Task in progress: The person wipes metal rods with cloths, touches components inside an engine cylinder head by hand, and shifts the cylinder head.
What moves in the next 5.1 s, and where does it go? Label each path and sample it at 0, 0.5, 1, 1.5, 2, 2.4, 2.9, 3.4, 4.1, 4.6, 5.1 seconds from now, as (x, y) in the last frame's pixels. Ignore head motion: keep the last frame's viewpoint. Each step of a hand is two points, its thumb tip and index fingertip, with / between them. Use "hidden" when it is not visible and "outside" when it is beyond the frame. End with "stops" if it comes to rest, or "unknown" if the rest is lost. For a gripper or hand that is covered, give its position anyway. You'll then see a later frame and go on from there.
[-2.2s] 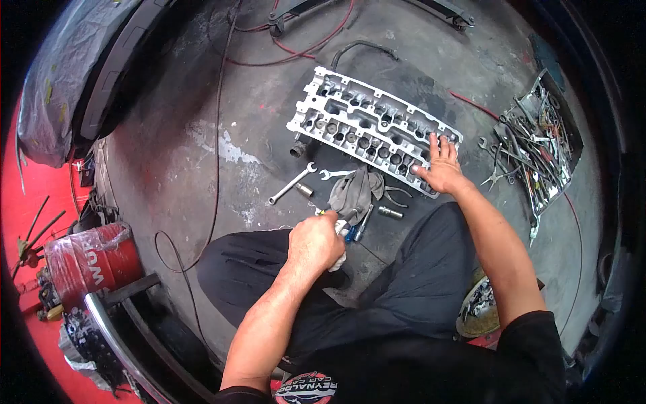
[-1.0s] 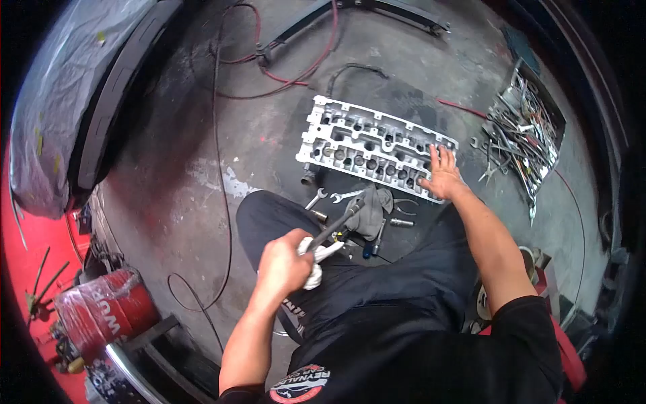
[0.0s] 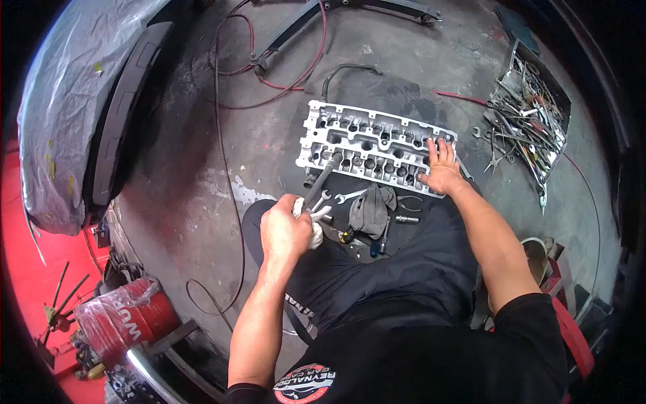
long metal rod tool: (318, 186) (317, 172) (322, 242) (297, 266) (321, 276) (352, 268) (313, 265) (294, 306) (316, 246) (325, 220) (326, 192)
white rag: (313, 224) (308, 206) (310, 293) (292, 327) (304, 337) (329, 330) (305, 336) (300, 341) (314, 324) (327, 264) (329, 226)
gray glove-like cloth: (371, 210) (371, 210) (371, 210) (369, 210) (363, 193) (362, 199) (311, 285) (288, 304) (270, 305) (308, 223) (311, 196)
left hand: (301, 213)/(298, 201) (297, 193)/(292, 185) (295, 282)/(295, 275) (282, 324)/(276, 311) (295, 332)/(290, 319) (322, 324)/(318, 310) (290, 334)/(284, 315) (284, 337)/(281, 320) (304, 317)/(307, 284) (314, 256)/(310, 246) (315, 215)/(312, 209)

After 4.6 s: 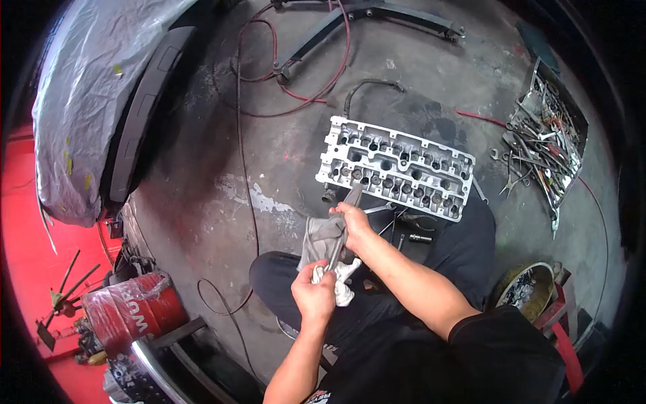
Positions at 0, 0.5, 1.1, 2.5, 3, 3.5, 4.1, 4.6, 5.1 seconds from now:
long metal rod tool: (341, 238) (344, 210) (341, 204) (344, 193) (346, 188) (348, 192) (346, 187) (346, 185) (352, 213)
white rag: (340, 282) (344, 246) (342, 228) (350, 208) (349, 198) (355, 205) (350, 193) (354, 196) (363, 246)
gray glove-like cloth: (324, 238) (332, 200) (328, 196) (330, 173) (330, 177) (333, 183) (331, 179) (331, 172) (337, 191)
left hand: (329, 273)/(325, 263) (332, 234)/(330, 228) (330, 217)/(330, 211) (335, 208)/(336, 203) (336, 201)/(338, 199) (339, 211)/(338, 206) (334, 199)/(336, 194) (343, 201)/(341, 198) (352, 248)/(350, 240)
right hand: (336, 206)/(333, 208) (337, 191)/(334, 193) (335, 188)/(328, 191) (341, 180)/(343, 182) (341, 183)/(344, 182) (342, 185)/(344, 185) (342, 182)/(343, 184) (338, 178)/(343, 179) (341, 195)/(343, 197)

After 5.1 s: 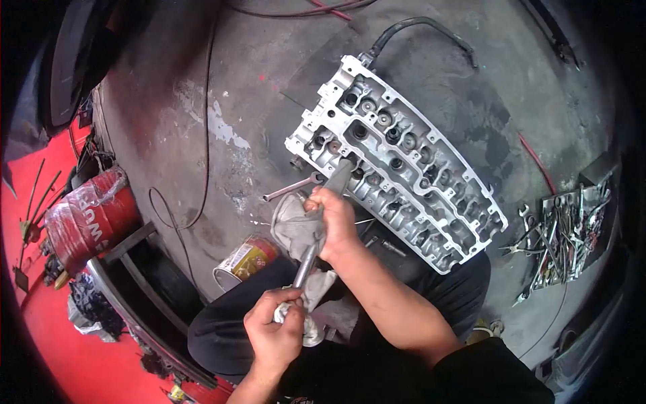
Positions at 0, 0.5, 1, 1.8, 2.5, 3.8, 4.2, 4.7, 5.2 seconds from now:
long metal rod tool: (316, 242) (313, 280) (310, 287) hidden hidden hidden hidden (319, 287) (312, 268)
white rag: (311, 311) (315, 328) (318, 307) hidden hidden hidden hidden (313, 333) (315, 322)
gray glove-like cloth: (300, 224) (307, 244) (332, 240) (330, 242) (326, 241) (328, 241) (328, 240) (337, 225) (288, 213)
left hand: (297, 306)/(297, 295) (304, 323)/(299, 316) (315, 309)/(309, 301) (302, 304)/(298, 292) (299, 301)/(297, 290) (299, 300)/(299, 283) (298, 301)/(296, 286) (304, 326)/(300, 315) (301, 314)/(296, 302)
right hand: (313, 193)/(315, 199) (303, 239)/(303, 235) (332, 245)/(342, 232) (343, 170)/(355, 162) (345, 171)/(355, 164) (351, 172)/(349, 162) (355, 167)/(355, 152) (333, 231)/(338, 222) (312, 209)/(306, 201)

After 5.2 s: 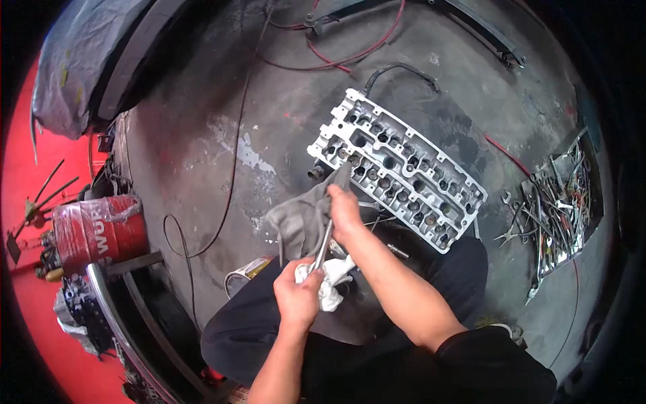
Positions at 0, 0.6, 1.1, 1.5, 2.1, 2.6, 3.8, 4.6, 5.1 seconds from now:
long metal rod tool: (328, 232) (315, 240) (303, 243) (301, 246) (301, 245) (303, 246) (319, 259) (310, 282) (334, 218)
white rag: (331, 282) (322, 275) hidden hidden hidden hidden (319, 299) (314, 333) (335, 265)
gray glove-like cloth: (304, 218) (325, 227) (325, 227) (325, 227) (325, 227) (325, 227) (316, 233) (325, 234) (328, 199)
left hand: (318, 271)/(314, 262) (312, 266)/(308, 258) (305, 267)/(305, 258) (304, 269)/(304, 261) (305, 267)/(305, 259) (306, 267)/(306, 259) (309, 290)/(307, 285) (306, 327)/(300, 314) (325, 258)/(317, 243)
right hand: (328, 186)/(323, 187) (351, 166)/(358, 164) (352, 164)/(360, 161) (350, 164)/(358, 160) (351, 163)/(358, 161) (354, 161)/(360, 160) (324, 229)/(329, 224) (309, 210)/(309, 209) (337, 175)/(332, 181)

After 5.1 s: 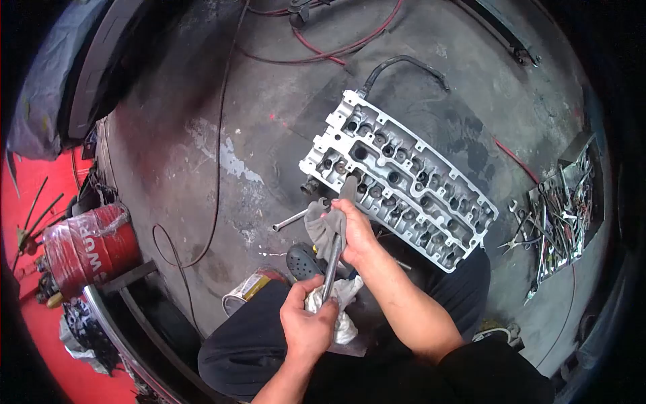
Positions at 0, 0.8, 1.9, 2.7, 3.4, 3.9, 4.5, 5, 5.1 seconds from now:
long metal rod tool: (336, 252) (328, 211) (324, 252) (328, 212) (328, 202) (331, 219) (323, 265) (332, 224) (331, 218)
white rag: (340, 307) (320, 251) (312, 320) (320, 256) (322, 237) (324, 265) (319, 326) (331, 279) (328, 268)
gray glove-like cloth: (326, 222) (311, 205) (306, 243) (316, 202) (316, 196) (318, 204) (309, 246) (316, 207) (315, 208)
left hand: (329, 300)/(319, 283) (313, 245)/(312, 232) (307, 311)/(304, 298) (310, 248)/(313, 231) (311, 241)/(315, 229) (309, 267)/(317, 253) (306, 321)/(309, 311) (317, 263)/(319, 252) (314, 258)/(316, 245)
right hand: (337, 200)/(330, 205) (338, 182)/(317, 183) (328, 216)/(315, 223) (342, 177)/(320, 178) (343, 174)/(325, 179) (341, 179)/(322, 185) (330, 216)/(317, 227) (336, 188)/(313, 188) (338, 189)/(314, 187)

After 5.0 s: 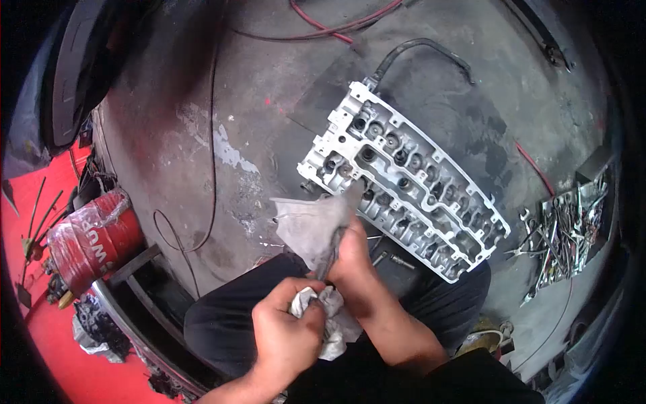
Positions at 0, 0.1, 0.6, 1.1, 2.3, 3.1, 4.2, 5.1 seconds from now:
long metal rod tool: (332, 252) (331, 247) (317, 210) (327, 229) (321, 279) (324, 319) (358, 298) (338, 327)
white rag: (329, 320) (326, 313) (304, 269) (322, 288) (314, 343) (335, 370) (368, 336) (352, 381)
gray glove-like cloth: (316, 224) (315, 223) (311, 186) (316, 194) (302, 254) (313, 311) (358, 286) (340, 304)
left hand: (315, 303)/(318, 290) (311, 301)/(314, 286) (303, 274)/(304, 254) (318, 300)/(325, 270) (307, 329)/(305, 319) (328, 362)/(317, 345) (362, 331)/(355, 322) (347, 385)/(346, 372)
right hand: (338, 203)/(313, 202) (341, 202)/(314, 199) (348, 205)/(332, 201) (355, 195)/(336, 191) (323, 234)/(304, 233) (320, 281)/(313, 283) (347, 201)/(353, 198) (353, 207)/(355, 197)

